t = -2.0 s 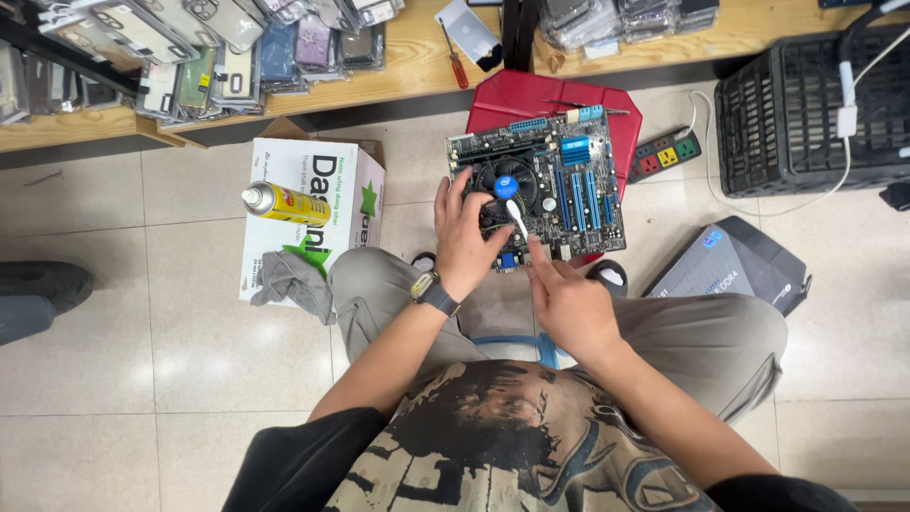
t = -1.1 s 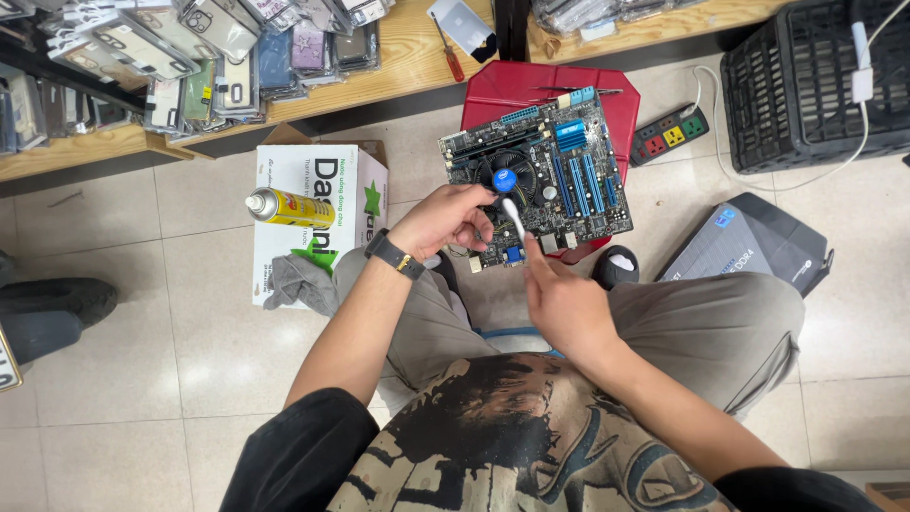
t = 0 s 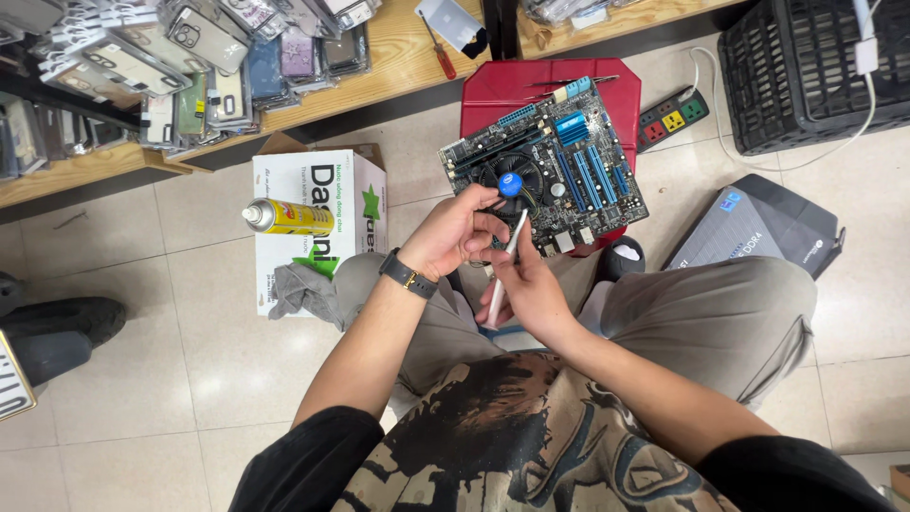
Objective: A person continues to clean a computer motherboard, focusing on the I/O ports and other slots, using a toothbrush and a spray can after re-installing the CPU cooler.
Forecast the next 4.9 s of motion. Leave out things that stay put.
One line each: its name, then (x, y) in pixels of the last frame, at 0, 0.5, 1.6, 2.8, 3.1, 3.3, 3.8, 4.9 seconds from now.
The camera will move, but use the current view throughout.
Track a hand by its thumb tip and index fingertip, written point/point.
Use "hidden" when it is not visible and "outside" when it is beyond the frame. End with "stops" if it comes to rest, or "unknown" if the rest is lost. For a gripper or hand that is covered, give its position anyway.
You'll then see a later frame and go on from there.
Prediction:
white toothbrush: (505, 267) (493, 294) (519, 238) (517, 237) (514, 242) (513, 242) (518, 239) (525, 240)
left hand: (498, 193)/(509, 202) (493, 193)/(504, 208) (485, 191)/(499, 207) (492, 195)/(498, 204) (486, 197)/(493, 203) stops
right hand: (495, 258)/(523, 226) (487, 301)/(484, 270) (526, 283)/(520, 241) (534, 283)/(522, 245) (534, 283)/(524, 262) (538, 285)/(520, 251) (537, 279)/(523, 247) (535, 282)/(527, 240)

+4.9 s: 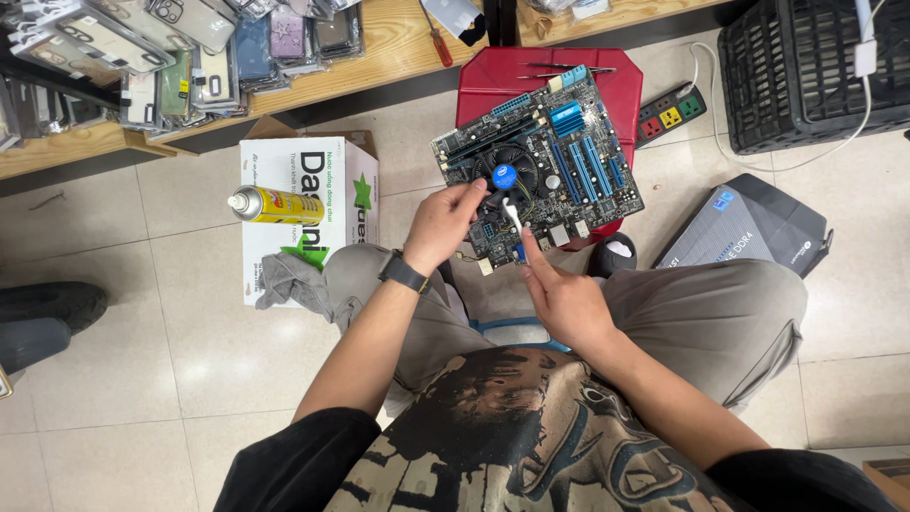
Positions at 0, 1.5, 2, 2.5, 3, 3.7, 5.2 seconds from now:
left hand: (478, 181)/(486, 198) (496, 200)/(488, 197) stops

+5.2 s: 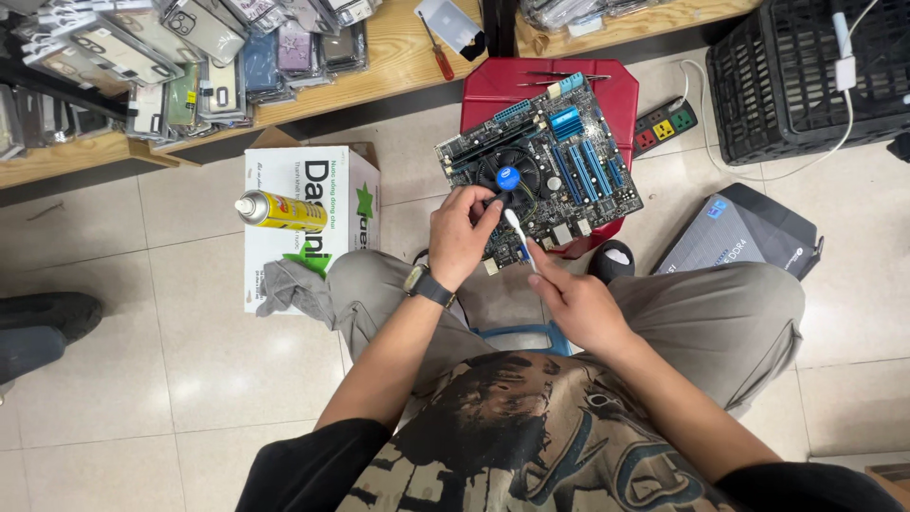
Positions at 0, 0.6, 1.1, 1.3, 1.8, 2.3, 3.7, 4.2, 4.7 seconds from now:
white toothbrush: (526, 249) (537, 231) (525, 223) (525, 227) (528, 237) (513, 259) (502, 258) (511, 262) (510, 259)
right hand: (537, 284)/(530, 246) (550, 268)/(541, 231) (543, 262)/(531, 227) (538, 271)/(528, 232) (529, 263)/(525, 226) (504, 262)/(524, 227) (480, 259)/(484, 231) (490, 262)/(498, 232) (494, 246)/(500, 215)

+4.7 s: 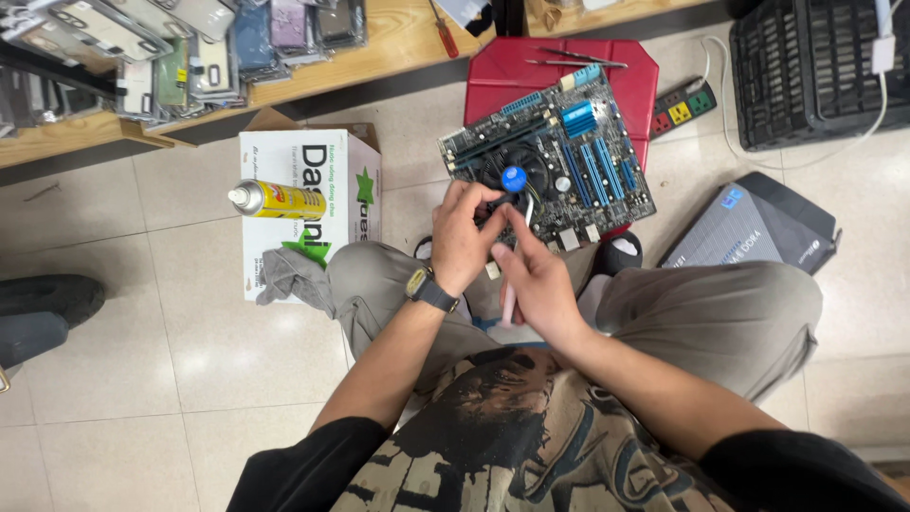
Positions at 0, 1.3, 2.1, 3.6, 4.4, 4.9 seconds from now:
white toothbrush: (516, 262) (539, 281) (561, 284) (534, 254) (522, 229) (529, 257)
left hand: (508, 210)/(498, 199) (502, 210)/(495, 196) (514, 221)/(482, 177) (510, 212)/(497, 192) (505, 212)/(503, 196) (499, 197)/(500, 204)
right hand: (499, 250)/(507, 214) (528, 304)/(521, 256) (551, 302)/(549, 251) (527, 278)/(532, 222) (512, 275)/(526, 226) (527, 267)/(535, 225)

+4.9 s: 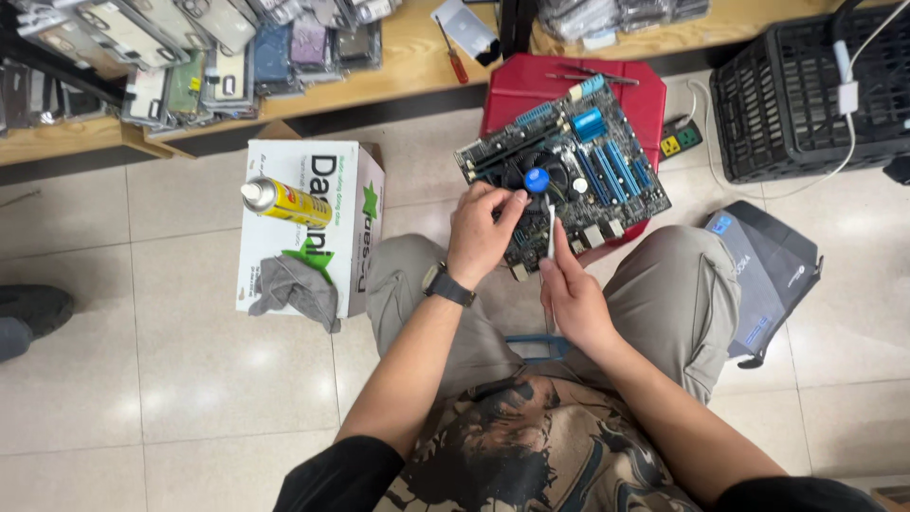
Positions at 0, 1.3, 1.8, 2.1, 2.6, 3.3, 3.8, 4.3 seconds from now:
white toothbrush: (550, 256) (520, 256) (516, 255) (521, 259) (517, 259) (537, 264) (533, 270) (540, 265)
right hand: (549, 265)/(556, 225) (508, 245)/(541, 219) (505, 248)/(538, 221) (519, 240)/(547, 220) (507, 251)/(538, 224) (521, 257)/(552, 230) (523, 264)/(546, 233) (534, 251)/(554, 228)

